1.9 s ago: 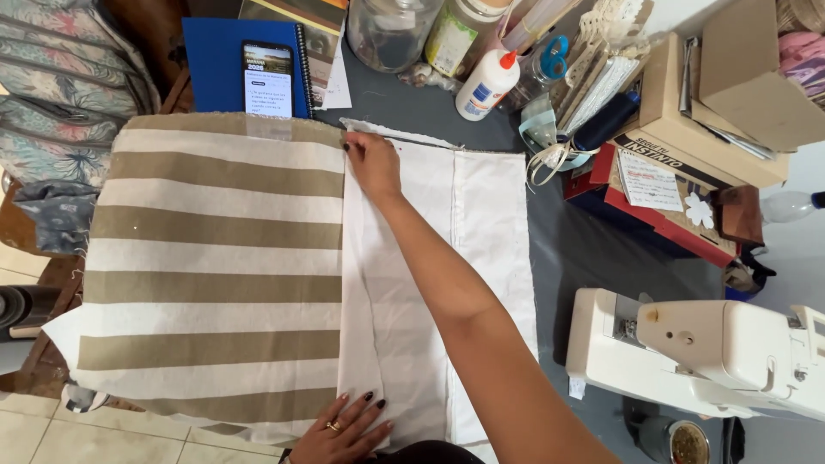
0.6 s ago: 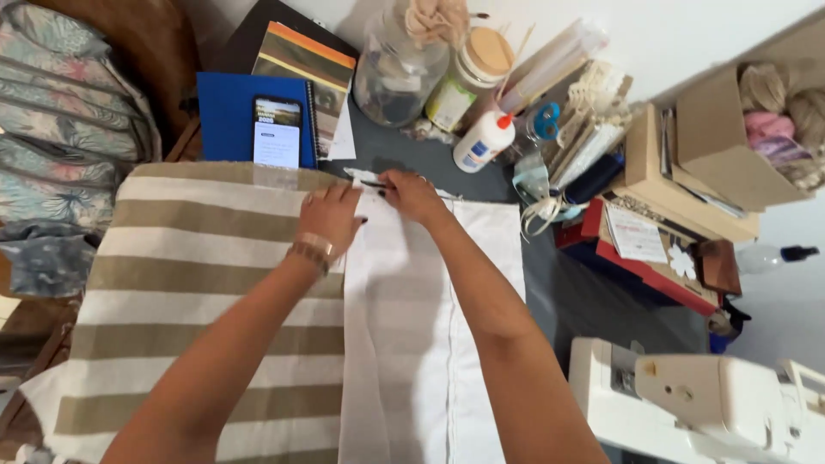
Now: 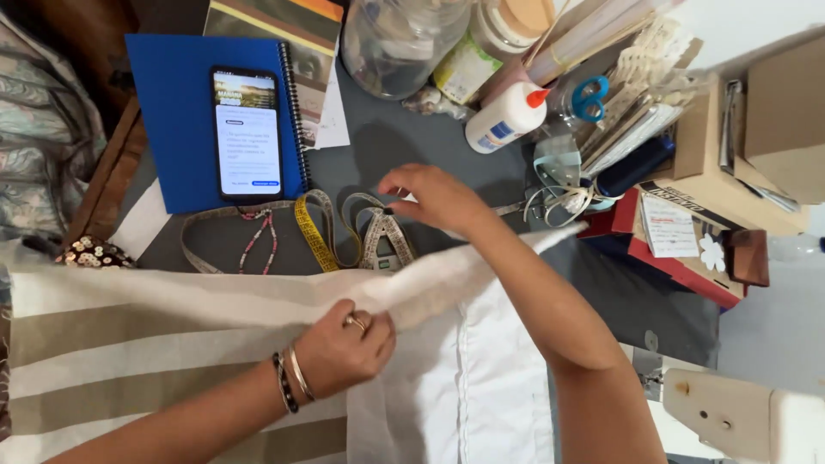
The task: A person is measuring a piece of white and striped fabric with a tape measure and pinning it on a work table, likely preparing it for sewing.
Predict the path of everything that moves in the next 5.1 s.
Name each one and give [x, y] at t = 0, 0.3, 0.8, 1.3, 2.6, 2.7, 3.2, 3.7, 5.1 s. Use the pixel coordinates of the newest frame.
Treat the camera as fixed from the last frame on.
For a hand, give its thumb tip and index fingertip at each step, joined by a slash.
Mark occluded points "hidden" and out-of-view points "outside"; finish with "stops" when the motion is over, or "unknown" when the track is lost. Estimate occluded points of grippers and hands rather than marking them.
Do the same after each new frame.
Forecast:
beige and white striped fabric: [181, 354] [188, 369] [186, 366] [182, 368] [239, 367] [237, 386] stops
white fabric panel: [451, 374] [447, 385] [447, 388] [441, 389] [443, 339] [451, 378] stops
yellow and white tape measure: [322, 232] [322, 232] [326, 231] [335, 200] hidden hidden outside outside outside
white remote control: [385, 247] [388, 246] [392, 243] [385, 112] [423, 181] hidden hidden hidden hidden
left hand: [383, 322]/[384, 320] [387, 329]/[389, 332] [383, 328]/[386, 337] [383, 320]/[386, 330] [373, 229]/[369, 197] [376, 308]/[374, 269] outside outside outside
right hand: [389, 204]/[384, 191] [371, 277]/[348, 189] [368, 272]/[386, 202] [360, 167]/[369, 116] unknown

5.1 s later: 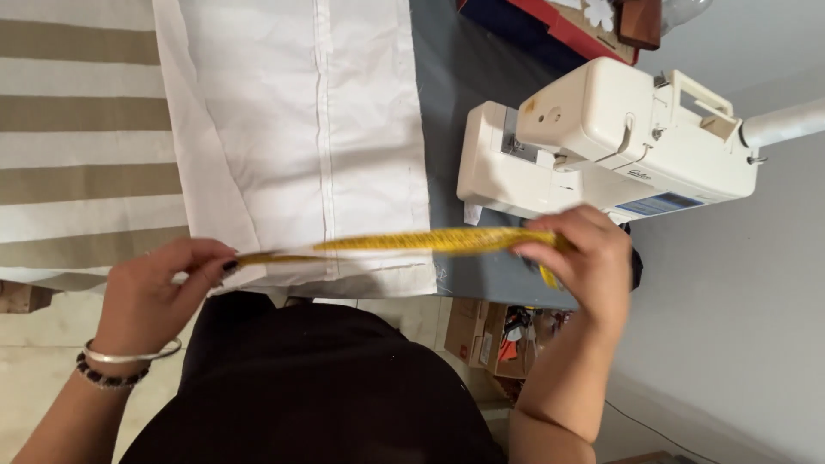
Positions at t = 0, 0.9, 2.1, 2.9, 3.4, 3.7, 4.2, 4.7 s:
yellow and white tape measure: [412, 241] [378, 225] [371, 231] [374, 233] [363, 233] [372, 238] [377, 252] [377, 252]
left hand: [224, 268]/[231, 258] [295, 296]/[291, 282] [231, 296]/[230, 277] [255, 315]/[236, 270] [250, 316]/[236, 271] [243, 314]/[233, 271] [236, 313]/[231, 271] [233, 314]/[230, 272]
right hand: [515, 255]/[523, 232] [324, 285]/[318, 271] [278, 258]/[277, 257] [279, 261]/[278, 261] [359, 251]/[352, 257] [417, 251]/[416, 256] [440, 245]/[443, 254] [440, 247]/[443, 253]

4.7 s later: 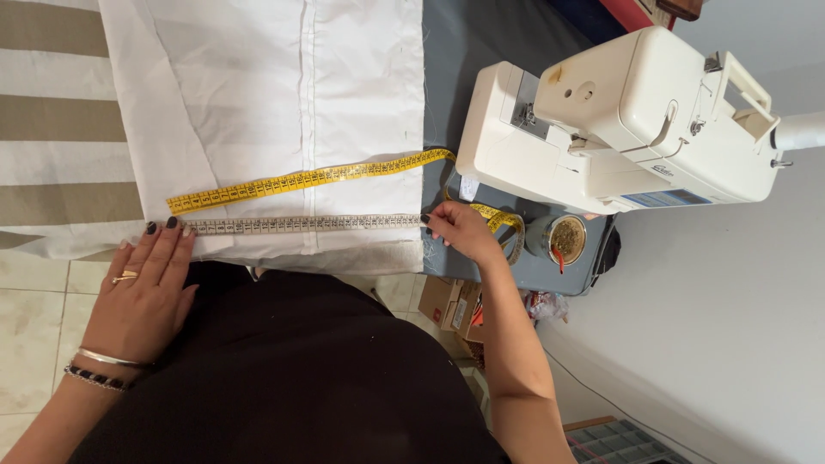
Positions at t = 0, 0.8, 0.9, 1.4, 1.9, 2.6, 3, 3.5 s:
yellow and white tape measure: [361, 222] [360, 223] [362, 223] [368, 218] [365, 220] [358, 215] [352, 52] [341, 31]
left hand: [193, 283]/[188, 236] [185, 283]/[185, 236] [184, 282]/[184, 236] [179, 273]/[186, 240] [177, 272]/[184, 238] [176, 233]/[162, 231] [105, 4]/outside outside
right hand: [430, 220]/[433, 227] [428, 221]/[430, 226] [428, 222]/[429, 226] [426, 219]/[429, 219] [424, 221]/[428, 222] [430, 218]/[428, 217] [436, 57]/[437, 57] [419, 32]/[419, 33]

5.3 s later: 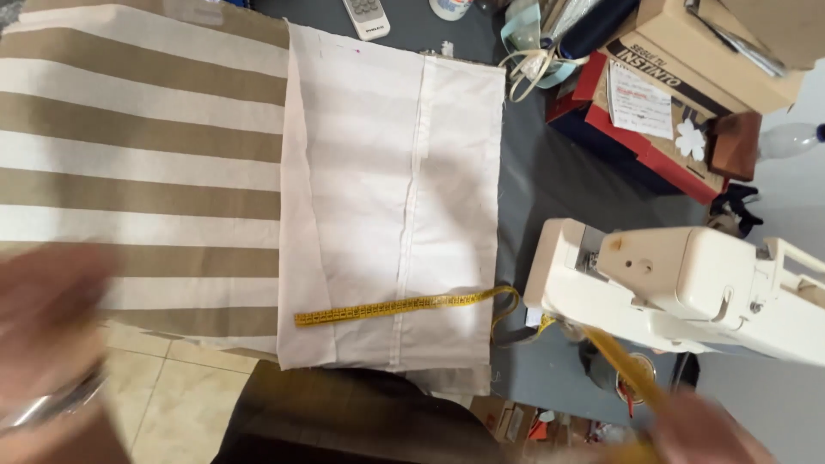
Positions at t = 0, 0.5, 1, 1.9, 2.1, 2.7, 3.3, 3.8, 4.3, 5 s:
yellow and white tape measure: [496, 299] [488, 303] [480, 307] [424, 370] stops

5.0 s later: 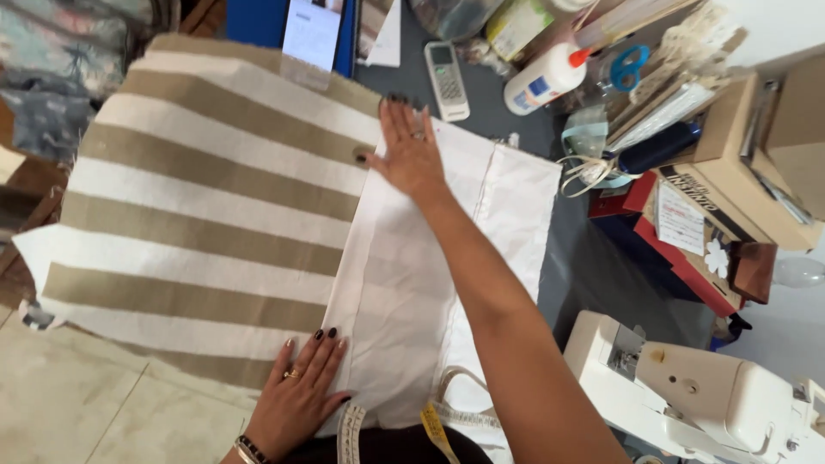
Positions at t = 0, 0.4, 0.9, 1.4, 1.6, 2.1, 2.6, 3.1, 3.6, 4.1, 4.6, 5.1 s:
yellow and white tape measure: [438, 412] [438, 412] [438, 412] outside [507, 276] [475, 181] [484, 187] [478, 186] [477, 189] [477, 190] [480, 190] [498, 198]
left hand: [352, 396]/[343, 345] [334, 431]/[337, 390] outside/[333, 449] outside [427, 312]/[433, 310] [402, 143]/[388, 116] [397, 136]/[401, 134] [409, 180]/[405, 150] [415, 191]/[395, 146] [416, 191]/[393, 144] [415, 187]/[394, 139] [423, 181]/[401, 134]
right hand: [361, 155]/[381, 106] [344, 252]/[351, 195] outside outside [689, 365]/[687, 361] [527, 185]/[532, 184] [535, 191]/[536, 186] [523, 182]/[521, 188] [522, 182]/[521, 187] [520, 182]/[521, 187] [525, 186]/[527, 186] [555, 198]/[554, 197]

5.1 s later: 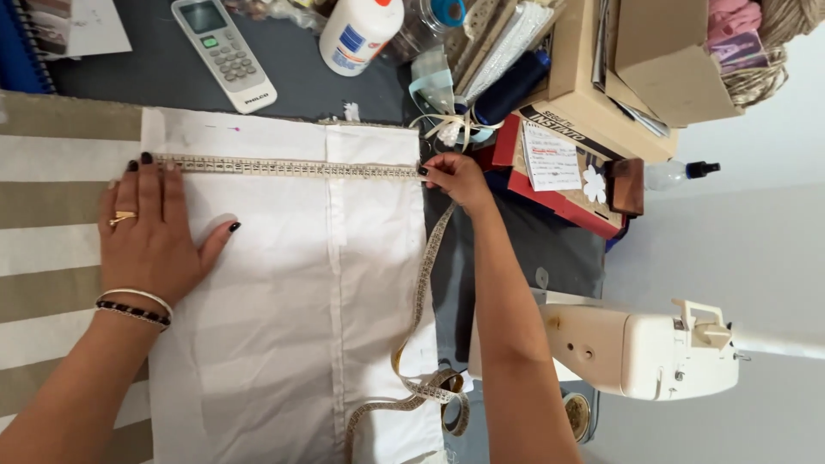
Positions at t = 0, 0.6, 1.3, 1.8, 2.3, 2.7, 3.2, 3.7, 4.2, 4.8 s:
white fabric panel: [290, 290] [290, 290] [290, 290] [290, 290] [295, 292] [295, 292] [295, 298] [305, 291] [312, 302] [312, 302]
yellow and white tape measure: [374, 171] [374, 171] [376, 172] [374, 171] [377, 163] [409, 224] [407, 228] [409, 215] [408, 220] [378, 369]
left hand: [231, 217]/[169, 164] [232, 218]/[169, 165] [230, 217]/[169, 165] [163, 192]/[157, 186] [169, 167]/[144, 139] [167, 152]/[147, 157] [150, 156]/[130, 153] [147, 128]/[132, 131] [163, 190]/[129, 192] [361, 441]/[348, 373]
right hand: [424, 170]/[423, 168] [427, 174]/[425, 169] [426, 175]/[425, 171] [426, 176]/[424, 170] [438, 166]/[438, 165] [430, 196]/[436, 184] [422, 199]/[432, 184] [420, 158]/[425, 153] [418, 161]/[422, 154] [388, 459]/[381, 443]

